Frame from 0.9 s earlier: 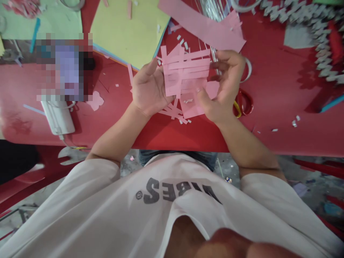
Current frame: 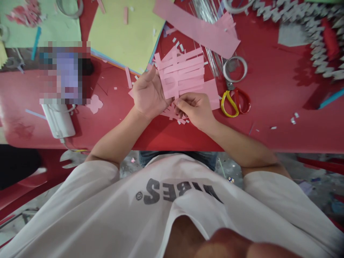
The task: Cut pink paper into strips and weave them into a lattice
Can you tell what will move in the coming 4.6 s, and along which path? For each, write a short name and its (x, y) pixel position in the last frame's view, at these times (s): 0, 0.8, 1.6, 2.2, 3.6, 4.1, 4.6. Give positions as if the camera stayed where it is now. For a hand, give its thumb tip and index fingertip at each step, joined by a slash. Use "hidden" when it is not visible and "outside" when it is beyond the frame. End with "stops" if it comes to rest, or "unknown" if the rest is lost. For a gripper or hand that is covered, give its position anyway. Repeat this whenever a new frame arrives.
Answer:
pink woven paper lattice: (182, 75) (178, 76) (177, 76) (178, 77) (181, 69) (186, 63) (184, 66)
left hand: (152, 64)/(174, 56) (154, 70)/(165, 60) (164, 82)/(168, 64) (160, 81)/(163, 70) (186, 87)/(184, 81) (178, 78)/(173, 60) (172, 80)/(167, 65)
right hand: (174, 98)/(176, 107) (177, 99)/(180, 107) (178, 95)/(185, 104) (176, 98)/(184, 106) (190, 83)/(191, 93) (195, 80)/(197, 87) (195, 77)/(194, 76)

